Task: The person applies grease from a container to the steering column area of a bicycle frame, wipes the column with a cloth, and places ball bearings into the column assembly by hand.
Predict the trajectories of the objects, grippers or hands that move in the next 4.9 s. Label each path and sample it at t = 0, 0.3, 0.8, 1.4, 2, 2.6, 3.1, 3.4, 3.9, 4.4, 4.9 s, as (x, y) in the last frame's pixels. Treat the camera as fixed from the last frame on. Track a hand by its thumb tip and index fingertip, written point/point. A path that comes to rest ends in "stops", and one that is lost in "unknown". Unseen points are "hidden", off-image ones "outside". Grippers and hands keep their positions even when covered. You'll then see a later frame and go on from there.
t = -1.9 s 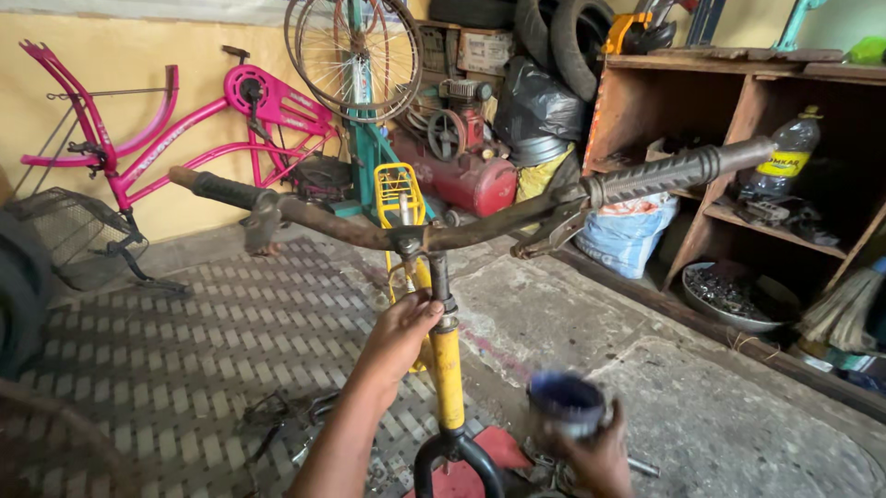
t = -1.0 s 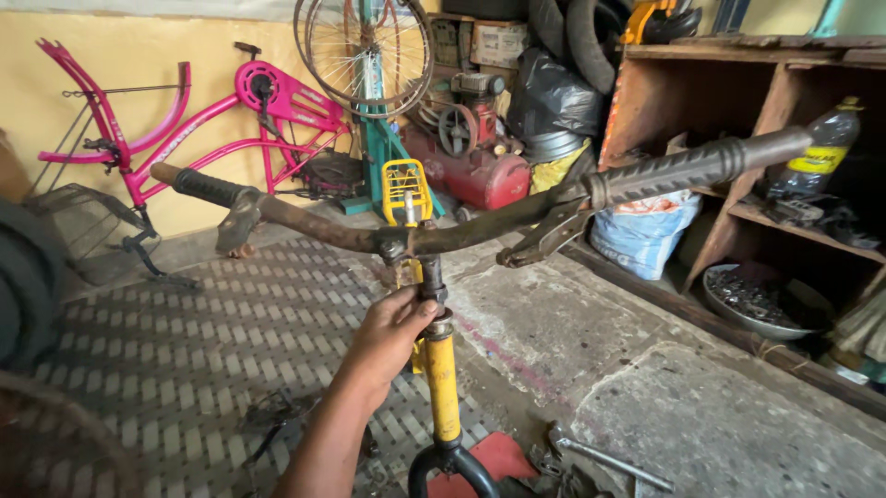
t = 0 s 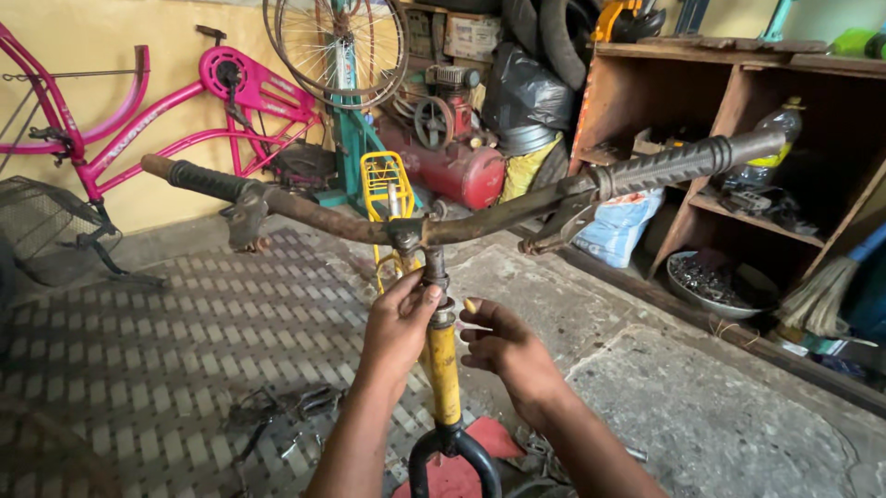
yellow bicycle frame with handlebar and fork: (440, 346) (441, 343) (443, 343) (443, 344) (443, 333) (444, 327) (440, 346) stops
right hand: (478, 349)/(467, 308) (474, 347)/(460, 303) (467, 344)/(453, 303) (470, 331)/(452, 309) (457, 338)/(458, 312) (441, 352)/(441, 313) (492, 322)/(478, 307) (492, 302)/(468, 303) (484, 293)/(445, 297) (493, 293)/(469, 284) (487, 329)/(478, 308)

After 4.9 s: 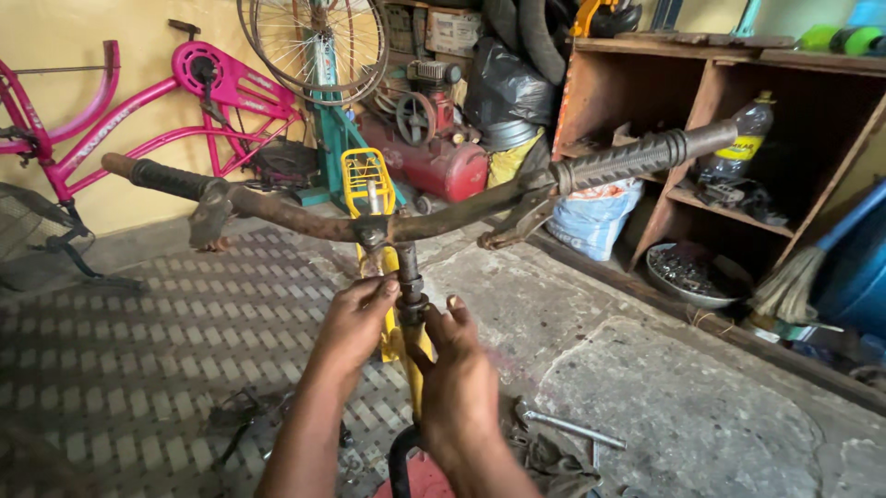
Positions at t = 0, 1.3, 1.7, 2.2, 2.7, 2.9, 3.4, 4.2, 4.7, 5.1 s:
yellow bicycle frame with handlebar and fork: (413, 338) (399, 342) (402, 346) (413, 348) (407, 338) (399, 336) (399, 347) (410, 341) (404, 317) (403, 321)
left hand: (396, 286)/(405, 283) (347, 307)/(404, 301) (342, 313)/(398, 297) (360, 321)/(399, 310) (351, 322)/(400, 311) (345, 327)/(400, 320) (342, 336)/(401, 323) (381, 320)/(388, 314) (409, 322)/(387, 320) (426, 330)/(405, 314)
right hand: (453, 326)/(446, 304) (412, 353)/(443, 286) (418, 349)/(450, 279) (504, 354)/(526, 313) (458, 367)/(469, 317) (423, 386)/(424, 320) (436, 395)/(434, 320) (478, 370)/(488, 320) stops

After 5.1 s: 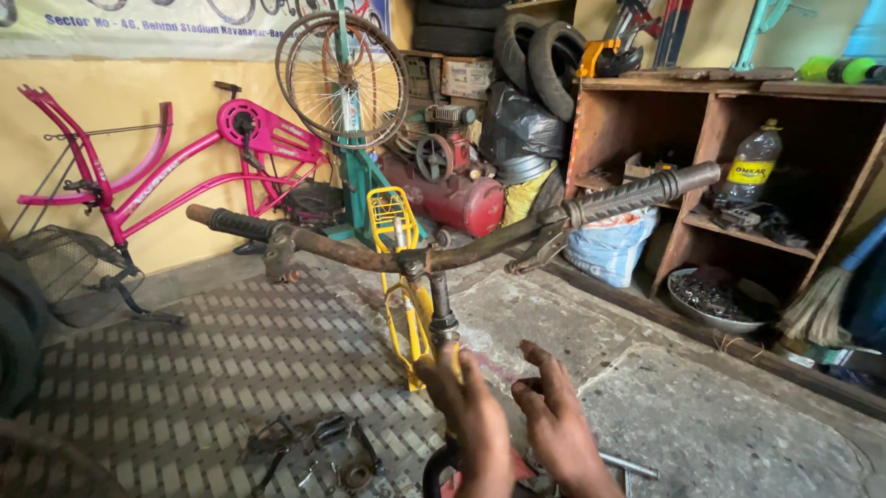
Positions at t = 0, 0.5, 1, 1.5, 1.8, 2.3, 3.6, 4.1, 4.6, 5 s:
dark blue grease container: hidden hidden hidden outside outside (597, 430) (528, 361) (585, 378) (567, 485) hidden
yellow bicycle frame with handlebar and fork: (443, 346) (445, 360) (451, 366) (447, 368) (447, 368) (447, 368) (447, 368) (447, 368) (447, 368) (453, 361)
left hand: (465, 353)/(444, 339) (387, 317)/(433, 324) (393, 330)/(430, 325) (516, 365)/(526, 369) (588, 390)/(587, 398) (587, 417)/(561, 391) (480, 329)/(514, 331) (507, 357)/(529, 384) (465, 372)/(466, 382) (415, 378)/(414, 375)
right hand: (520, 388)/(526, 346) (524, 387)/(530, 348) (512, 398)/(516, 358) outside/(599, 475) outside (594, 428)/(642, 402) (579, 428)/(595, 365) (567, 433)/(666, 360) (560, 481)/(627, 444) (480, 332)/(460, 323)

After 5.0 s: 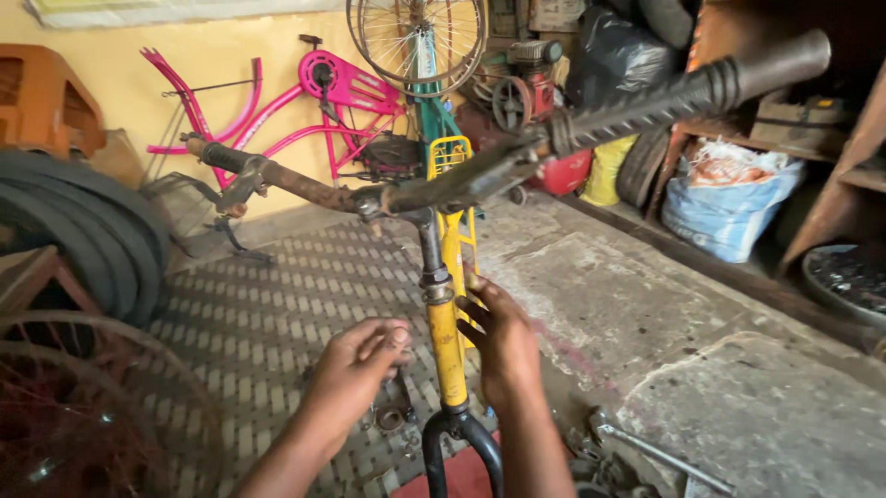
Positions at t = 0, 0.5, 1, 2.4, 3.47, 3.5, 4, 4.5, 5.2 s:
yellow bicycle frame with handlebar and fork: (442, 321) (447, 315) (454, 309) (453, 334) (455, 346) (456, 346) (450, 347) (430, 324) (446, 337)
left hand: (401, 334)/(410, 331) (382, 268)/(387, 270) (372, 263)/(397, 277) (390, 265)/(446, 286) (421, 264)/(466, 297) (421, 264)/(465, 296) (401, 269)/(451, 288) (370, 292)/(434, 291) (410, 283)/(451, 296)
right hand: (493, 294)/(476, 283) (484, 267)/(451, 270) (500, 264)/(472, 252) (596, 371)/(567, 346) (593, 416)/(589, 394) (591, 418)/(586, 393) (583, 428)/(578, 399) (520, 333)/(508, 325) (500, 276)/(459, 291)

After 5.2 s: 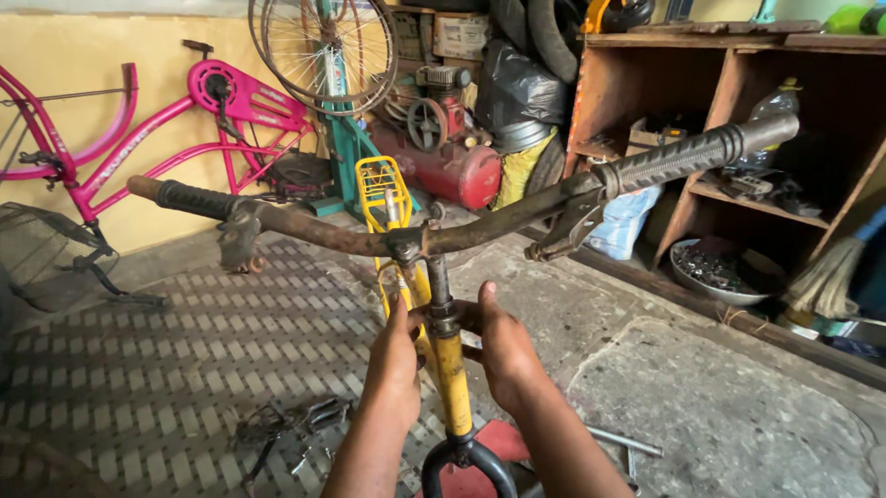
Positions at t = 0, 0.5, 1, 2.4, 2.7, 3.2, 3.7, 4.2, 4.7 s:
dark olive cloth: outside outside outside outside outside outside outside outside (620, 423)
left hand: (395, 302)/(434, 310) (380, 310)/(436, 318) (411, 342)/(426, 319) (449, 367)/(445, 340) (574, 392)/(575, 379) (629, 409)/(627, 401) (635, 404)/(630, 396) (609, 388)/(610, 386) (573, 370)/(571, 381)
right hand: (490, 285)/(446, 305) (504, 308)/(451, 318) (481, 340)/(461, 317) (524, 369)/(527, 334) outside/(618, 472) outside outside outside (617, 414)/(600, 400)

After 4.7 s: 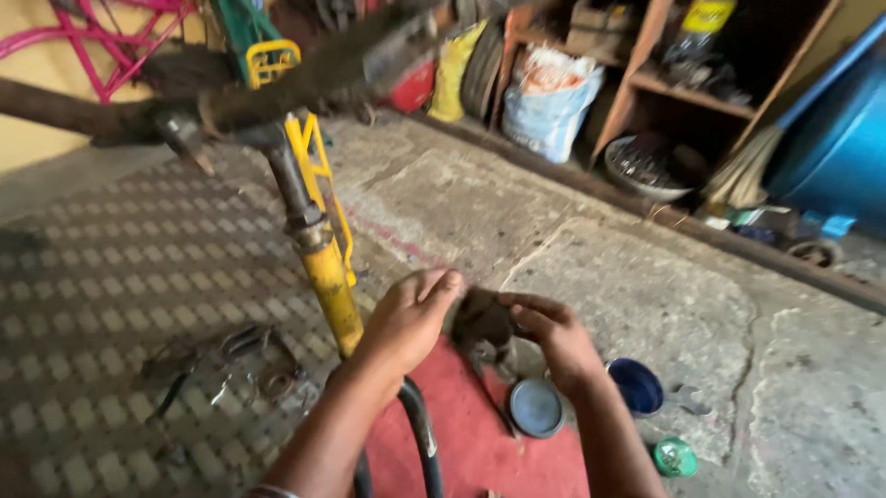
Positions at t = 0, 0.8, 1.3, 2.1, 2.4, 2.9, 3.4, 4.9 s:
dark olive cloth: (482, 329) (421, 267) (382, 285) (455, 395) stops
left hand: (461, 278)/(465, 290) (447, 254)/(486, 234) (401, 262)/(420, 257) (152, 361)/(160, 334) (213, 337)/(215, 309) (458, 360)/(462, 323) (583, 310)/(565, 297) (466, 298)/(461, 279)
right hand: (521, 319)/(508, 307) (478, 236)/(482, 210) (403, 305)/(389, 254) (499, 249)/(514, 255) (511, 197)/(511, 216) (566, 432)/(566, 424) outside (556, 376)/(564, 378)

